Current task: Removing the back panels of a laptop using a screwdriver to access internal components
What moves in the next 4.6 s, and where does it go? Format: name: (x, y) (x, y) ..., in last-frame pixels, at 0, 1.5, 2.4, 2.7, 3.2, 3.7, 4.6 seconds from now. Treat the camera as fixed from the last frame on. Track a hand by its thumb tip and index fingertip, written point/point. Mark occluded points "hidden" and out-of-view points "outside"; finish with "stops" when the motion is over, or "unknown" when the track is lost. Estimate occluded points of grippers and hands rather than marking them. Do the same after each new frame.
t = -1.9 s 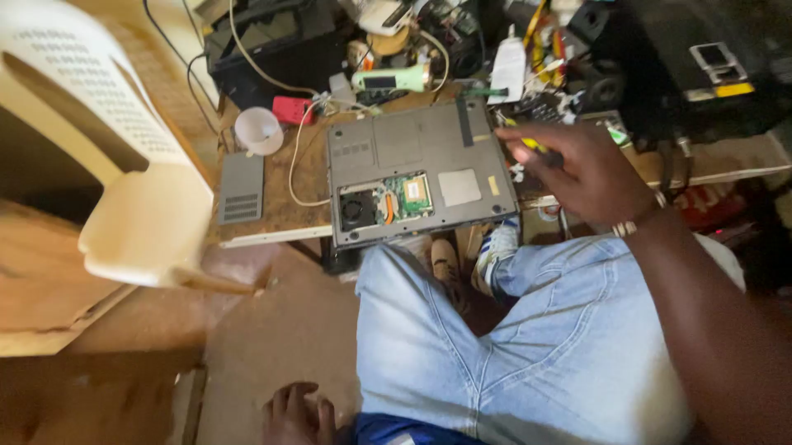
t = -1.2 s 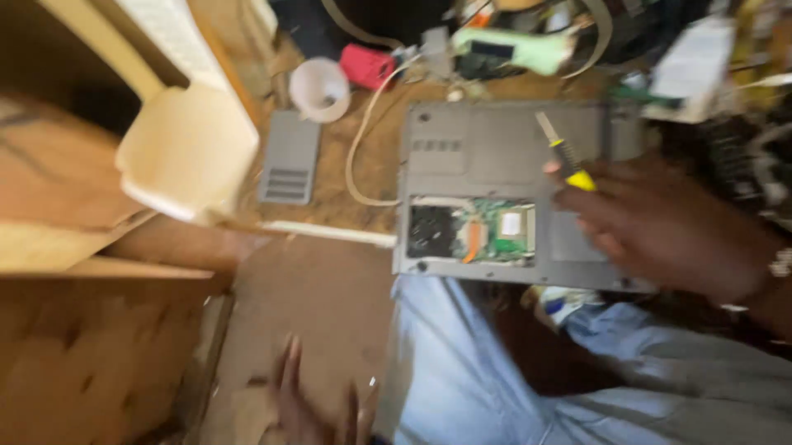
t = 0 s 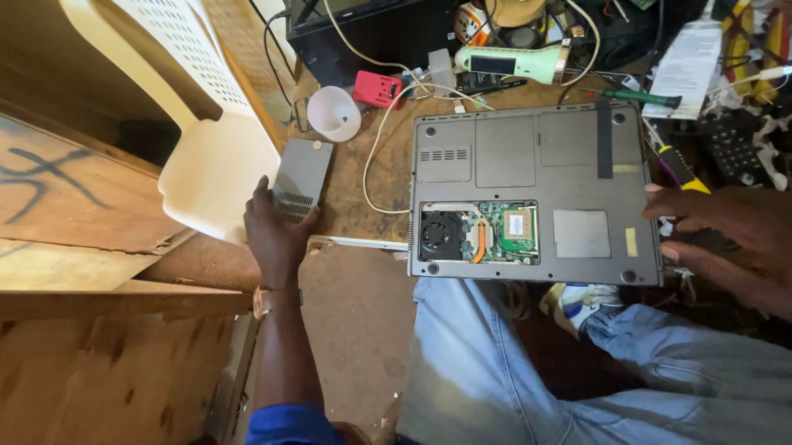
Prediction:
gray vented laptop panel: (301, 177) (483, 217) (477, 197) (490, 197) (457, 196) (460, 191) (460, 183)
yellow and black screwdriver: (673, 162) (560, 177) (589, 154) (598, 143) (562, 148) (554, 142) (561, 129)
left hand: (317, 211)/(263, 179) (461, 261)/(452, 197) (419, 230)/(409, 185) (390, 209)/(389, 182) (403, 212)/(408, 197) (401, 218)/(404, 193) (397, 213)/(402, 191)
right hand: (666, 247)/(645, 207) (544, 265)/(523, 199) (543, 260)/(554, 184) (542, 254)/(559, 179) (515, 258)/(525, 193) (518, 248)/(523, 187) (519, 241)/(534, 185)

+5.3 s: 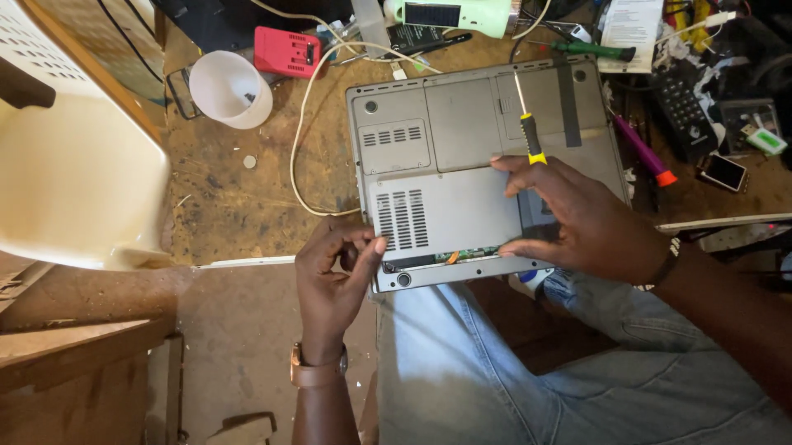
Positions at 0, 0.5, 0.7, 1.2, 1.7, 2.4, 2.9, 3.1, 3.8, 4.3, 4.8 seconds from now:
gray vented laptop panel: (445, 213) (442, 224) (444, 224) (445, 223) (449, 226) (447, 227) (450, 231) stops
yellow and black screwdriver: (530, 133) (521, 144) (533, 141) (550, 140) (545, 145) (541, 146) (530, 152) (528, 154) (520, 165) (420, 125) (433, 148)
left hand: (382, 240)/(379, 239) (390, 252)/(370, 257) (393, 251)/(371, 257) (390, 245)/(374, 259) (396, 248)/(377, 258) (396, 238)/(373, 184) (409, 248)/(370, 182) (408, 249)/(383, 195) (485, 286)/(469, 210) (474, 277)/(465, 216) (463, 279)/(465, 206)
right hand: (507, 262)/(507, 197) (511, 256)/(492, 182) (516, 233)/(514, 196) (524, 221)/(527, 191) (526, 224)/(530, 197) (524, 223)/(534, 202) (518, 242)/(523, 212) (519, 244)/(519, 207) (517, 243)/(492, 178) (450, 194)/(431, 180) (423, 183)/(416, 182)

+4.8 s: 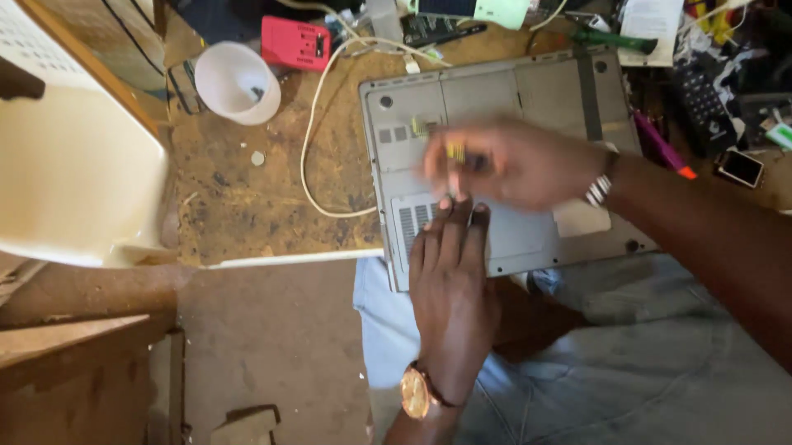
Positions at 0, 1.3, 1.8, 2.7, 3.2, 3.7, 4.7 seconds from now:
yellow and black screwdriver: (453, 148) hidden hidden outside outside outside (518, 188)
left hand: (479, 281)/(482, 207) (483, 280)/(487, 207) (483, 283)/(490, 207) (489, 291)/(502, 212) (492, 294)/(502, 214) stops

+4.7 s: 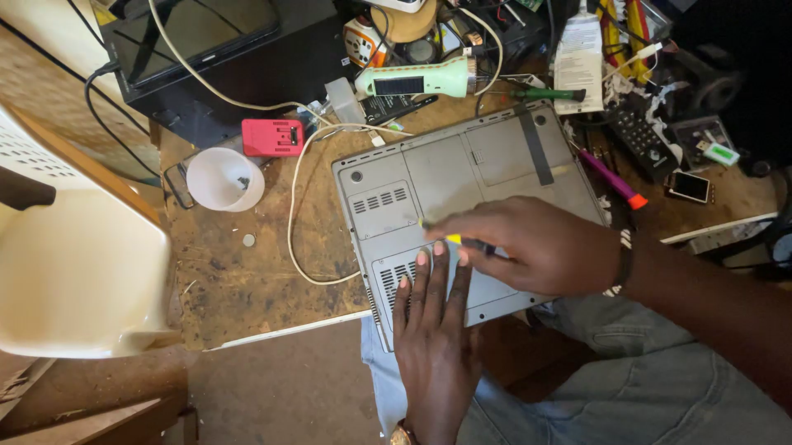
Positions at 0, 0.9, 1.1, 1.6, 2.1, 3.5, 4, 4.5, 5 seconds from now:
yellow and black screwdriver: (463, 241) (543, 191) (520, 204) (516, 215) (464, 235) (451, 243) hidden hidden hidden
left hand: (474, 335)/(465, 258) (473, 336)/(468, 259) (468, 336)/(467, 257) (484, 329)/(443, 252) (441, 308)/(446, 248) (453, 302)/(446, 256) stops
right hand: (461, 257)/(428, 236) (530, 214)/(524, 198) (516, 224)/(505, 211) (510, 234)/(496, 218) (467, 254)/(454, 232) (439, 258)/(470, 241) (437, 256)/(418, 246) (426, 244)/(425, 237) (424, 241)/(422, 239)

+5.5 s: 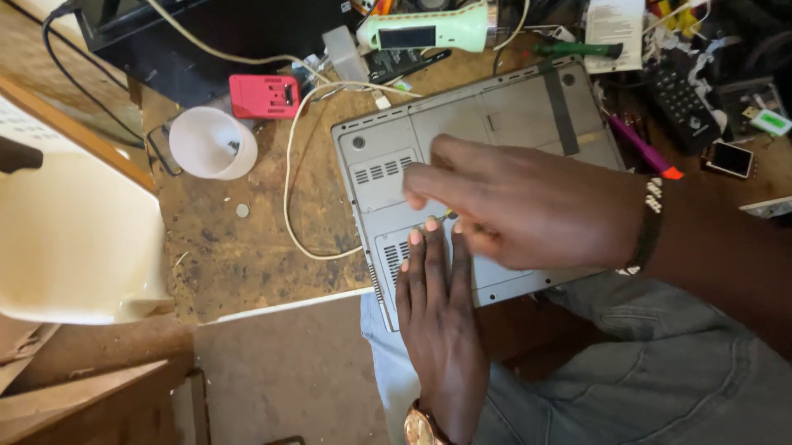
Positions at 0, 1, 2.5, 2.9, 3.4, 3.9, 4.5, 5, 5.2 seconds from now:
yellow and black screwdriver: (450, 214) hidden (535, 190) hidden hidden hidden (532, 186) (529, 195) (512, 200)
left hand: (464, 281)/(458, 232) (461, 294)/(462, 243) (501, 278)/(510, 217) (507, 275)/(510, 218) (503, 277)/(510, 218) (505, 278)/(513, 219) (507, 277)/(513, 218) (506, 272)/(514, 221) (512, 272)/(516, 218)
right hand: (464, 221)/(424, 207) (427, 234)/(411, 211) (529, 203)/(514, 198) (519, 212)/(504, 203) (511, 213)/(504, 195) (512, 214)/(508, 185) (530, 202)/(507, 182) (510, 212)/(505, 182) (520, 200)/(514, 186)

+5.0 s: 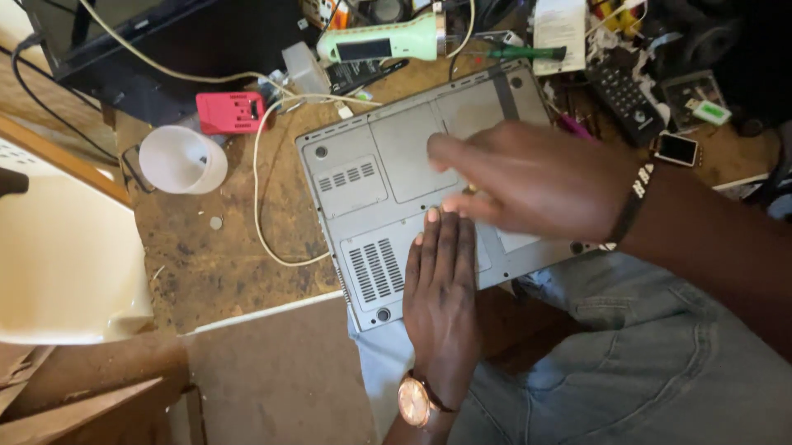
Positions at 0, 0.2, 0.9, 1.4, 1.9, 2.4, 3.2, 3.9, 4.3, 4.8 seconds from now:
yellow and black screwdriver: (470, 190) (454, 197) (394, 220) (349, 237) (337, 239) hidden hidden hidden hidden hidden
left hand: (460, 265)/(463, 217) (466, 265)/(465, 213) (477, 292)/(456, 218) (405, 311)/(337, 246) (398, 317)/(332, 249) (396, 316)/(339, 253) (389, 327)/(335, 249) (389, 316)/(331, 251) (394, 324)/(335, 250) (390, 321)/(329, 248)
right hand: (455, 207)/(448, 180) (465, 196)/(456, 183) (458, 196)/(442, 191) (349, 246)/(322, 232) (339, 250)/(312, 238) (365, 239)/(293, 251) (331, 243)/(301, 238) (325, 241)/(311, 226) (329, 244)/(283, 237) (350, 228)/(305, 239)

